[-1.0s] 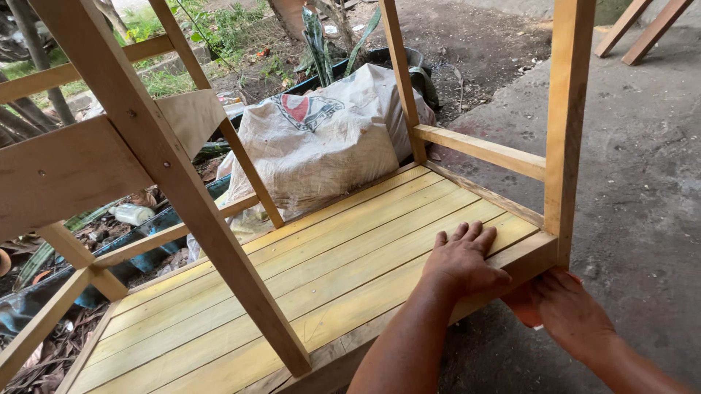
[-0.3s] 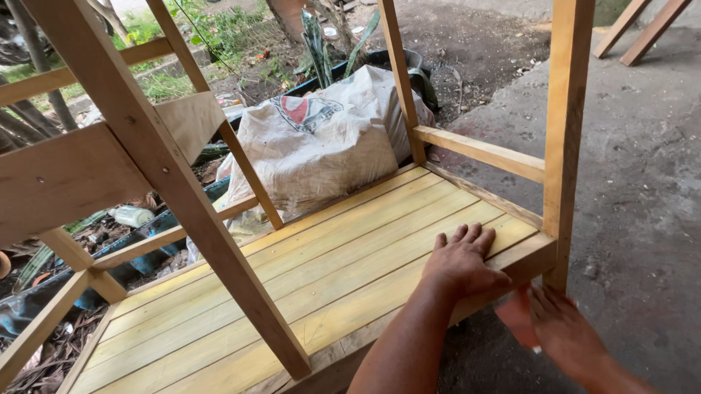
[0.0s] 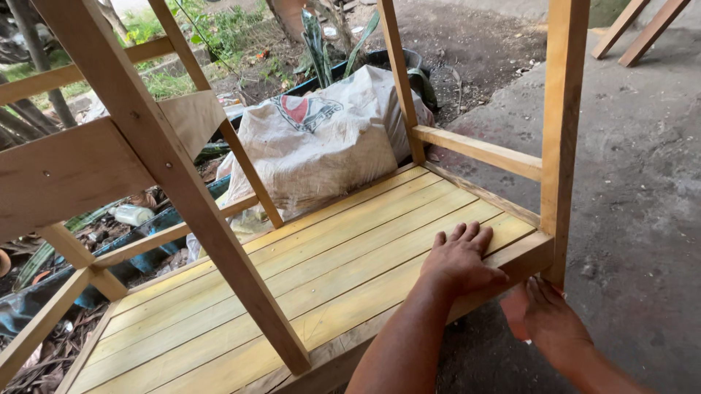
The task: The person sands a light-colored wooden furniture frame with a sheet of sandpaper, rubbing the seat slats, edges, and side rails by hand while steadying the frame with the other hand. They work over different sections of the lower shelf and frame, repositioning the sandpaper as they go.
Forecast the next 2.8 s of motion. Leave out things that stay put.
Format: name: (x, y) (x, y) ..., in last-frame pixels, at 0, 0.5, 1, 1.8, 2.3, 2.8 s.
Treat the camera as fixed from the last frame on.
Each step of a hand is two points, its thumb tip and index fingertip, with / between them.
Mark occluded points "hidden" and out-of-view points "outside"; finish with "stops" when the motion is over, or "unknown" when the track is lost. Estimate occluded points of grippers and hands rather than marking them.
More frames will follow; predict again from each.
right hand: (540, 313)/(530, 291) (524, 310)/(519, 308) (560, 310)/(526, 283) (556, 327)/(536, 300) (547, 312)/(533, 289) (544, 311)/(528, 287)

